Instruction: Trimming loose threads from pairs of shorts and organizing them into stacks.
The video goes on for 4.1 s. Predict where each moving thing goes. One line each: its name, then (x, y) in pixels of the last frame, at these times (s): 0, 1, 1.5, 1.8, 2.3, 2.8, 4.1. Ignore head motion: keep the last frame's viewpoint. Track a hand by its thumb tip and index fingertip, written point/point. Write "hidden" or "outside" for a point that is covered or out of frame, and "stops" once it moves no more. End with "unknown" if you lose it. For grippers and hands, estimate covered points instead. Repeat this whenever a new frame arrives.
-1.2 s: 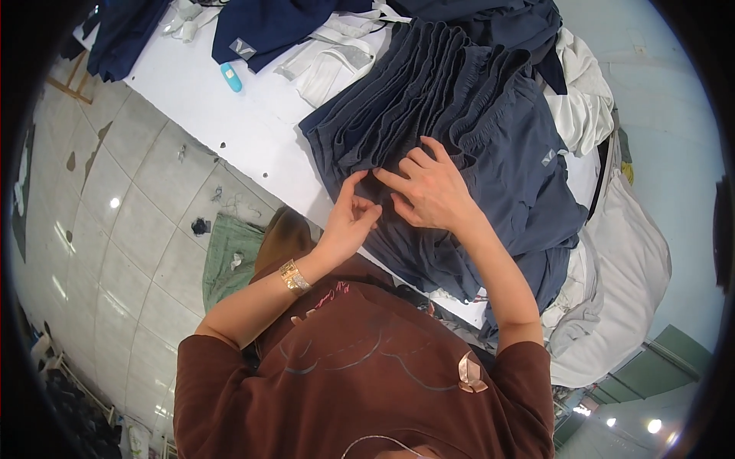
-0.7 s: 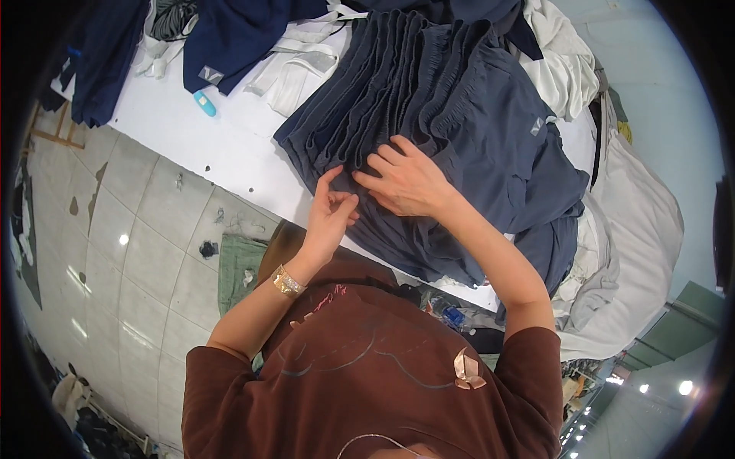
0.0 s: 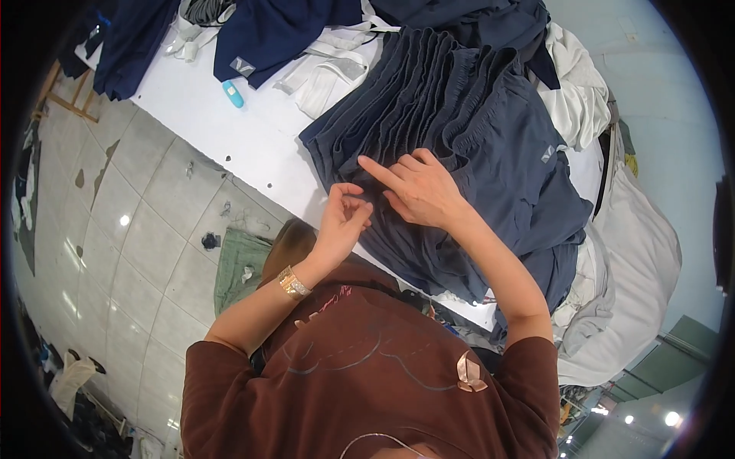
stack of dark gray shorts: (448, 163) (447, 160) (442, 159) (441, 160) (433, 158) (426, 159) (450, 151)
left hand: (369, 205)/(360, 191) (354, 193)/(340, 175) (348, 190)/(333, 174) (342, 189)/(327, 172) (333, 187)/(316, 173) (320, 192)/(303, 179) (342, 89)/(327, 106)
right hand: (392, 196)/(382, 174) (381, 191)/(376, 175) (381, 161)/(364, 145) (373, 165)/(355, 154) (362, 162)/(348, 154) (350, 156)/(347, 151) (361, 169)/(361, 162)

